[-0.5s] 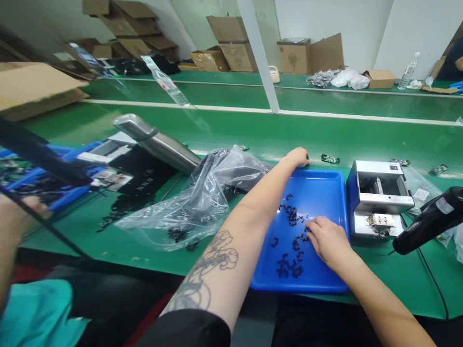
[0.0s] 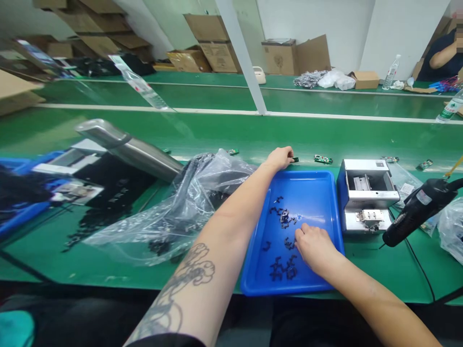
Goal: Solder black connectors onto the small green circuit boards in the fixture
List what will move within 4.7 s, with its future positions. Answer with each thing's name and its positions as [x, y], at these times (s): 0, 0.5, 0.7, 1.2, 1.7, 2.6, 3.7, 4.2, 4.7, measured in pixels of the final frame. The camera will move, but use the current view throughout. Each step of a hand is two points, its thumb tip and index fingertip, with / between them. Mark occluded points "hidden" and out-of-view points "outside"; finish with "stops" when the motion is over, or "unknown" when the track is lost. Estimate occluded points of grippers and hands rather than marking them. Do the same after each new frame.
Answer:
small green circuit board: [292, 160] [309, 179] [327, 200] [339, 221] [338, 222] [348, 223] stops
small black connector: hidden [314, 238] [343, 234] [350, 226] [350, 225] hidden hidden hidden hidden
left hand: [297, 157]/[294, 154] [313, 179]/[308, 182] [329, 204]/[323, 204] [343, 224]/[341, 222] [343, 224]/[342, 223] [337, 227]/[344, 231] [335, 226]/[345, 229] [337, 226]/[345, 229] [340, 227]/[346, 229]
right hand: [290, 251]/[294, 237] [315, 237]/[310, 235] [344, 231]/[342, 232] [353, 226]/[352, 228] [355, 226]/[354, 229] [412, 234]/[437, 215] outside/[404, 195] outside/[394, 191] unknown

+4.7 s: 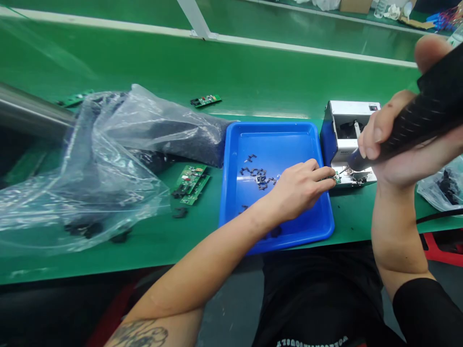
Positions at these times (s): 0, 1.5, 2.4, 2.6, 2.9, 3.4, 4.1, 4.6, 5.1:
black electric screwdriver: hidden [439, 150] [430, 143] [427, 140] [421, 137] [415, 126] [432, 109] [412, 189] [421, 151]
small green circuit board: [336, 177] [335, 177] [336, 178] [335, 177] [336, 178] [336, 178] [336, 179] [300, 133] [290, 112]
left hand: [324, 184]/[330, 186] [322, 185]/[329, 187] [322, 186]/[328, 188] [323, 186]/[329, 188] [324, 186]/[330, 188] [323, 187]/[329, 189] [328, 187]/[326, 191] [298, 133]/[300, 134] [289, 107]/[283, 100]

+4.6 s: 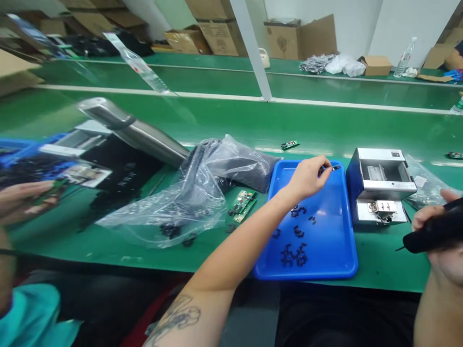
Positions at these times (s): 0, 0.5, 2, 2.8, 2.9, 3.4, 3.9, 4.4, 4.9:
black electric screwdriver: [438, 231] [443, 196] [443, 196] [443, 196] [443, 196] [443, 196] [443, 197] outside outside
small green circuit board: [331, 169] [321, 149] [352, 154] stops
small green circuit board: [290, 145] [290, 145] [360, 207] [357, 216] [358, 216] [362, 212] stops
left hand: [329, 169]/[330, 170] [321, 146]/[316, 141] [355, 211]/[354, 213] [356, 217]/[356, 217] [355, 217]/[357, 219] [349, 215]/[355, 221] [339, 215]/[354, 217] stops
right hand: outside/[444, 196] [424, 238]/[448, 220] [365, 223]/[362, 216] [370, 222]/[370, 225] [370, 221]/[369, 224] [370, 218]/[362, 216] [445, 217]/[435, 196] outside/[456, 169] outside/[438, 178]

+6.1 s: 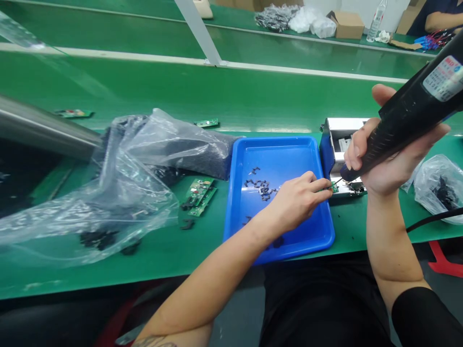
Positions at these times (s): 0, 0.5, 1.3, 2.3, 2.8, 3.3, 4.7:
black electric screwdriver: [409, 111] [405, 111] [398, 108] [396, 106] [430, 160] [423, 164] [401, 148]
right hand: outside/[374, 91] outside/[365, 98] [460, 116]/[356, 110] [448, 126]/[354, 100] outside/[414, 142] outside/[401, 134] outside/[362, 143]

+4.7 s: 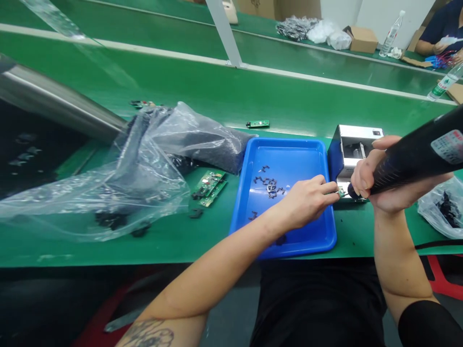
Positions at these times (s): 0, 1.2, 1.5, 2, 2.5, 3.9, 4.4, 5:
black electric screwdriver: [412, 156] [400, 178] [400, 178] [400, 178] [400, 178] [400, 178] [400, 178] [418, 135]
small green circuit board: [341, 193] [293, 114] [329, 125] stops
small green circuit board: [258, 123] [258, 123] [272, 122] [267, 96] [314, 161] [334, 183] [340, 189] [345, 187]
small black connector: hidden hidden hidden hidden [317, 195] [341, 189] hidden hidden
left hand: [326, 200]/[332, 202] [298, 126]/[293, 120] [279, 129]/[273, 123] [280, 109]/[275, 106] [315, 167]/[317, 168] [333, 188]/[335, 190] [324, 199]/[331, 201] [323, 195]/[330, 198]
right hand: outside/[374, 149] [394, 216]/[407, 197] [285, 201]/[282, 192] [274, 204]/[276, 192] [320, 197]/[305, 190] [347, 189]/[344, 193] [354, 199]/[349, 197] [403, 144]/[398, 138]

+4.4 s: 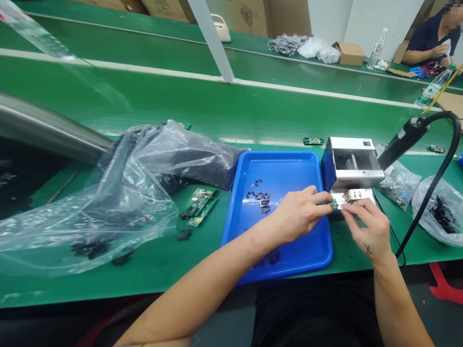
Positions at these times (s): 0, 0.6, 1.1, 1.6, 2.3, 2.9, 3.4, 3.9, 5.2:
black electric screwdriver: [402, 143] [407, 145] outside [440, 188] [422, 202] [407, 143] [400, 147] [404, 148] [426, 188]
right hand: [350, 212]/[344, 209] [394, 153]/[390, 147] outside/[460, 148] outside/[401, 171] outside/[411, 161] [460, 161]/[372, 130] [435, 169]/[360, 143] [447, 174]/[363, 139] outside/[411, 152]

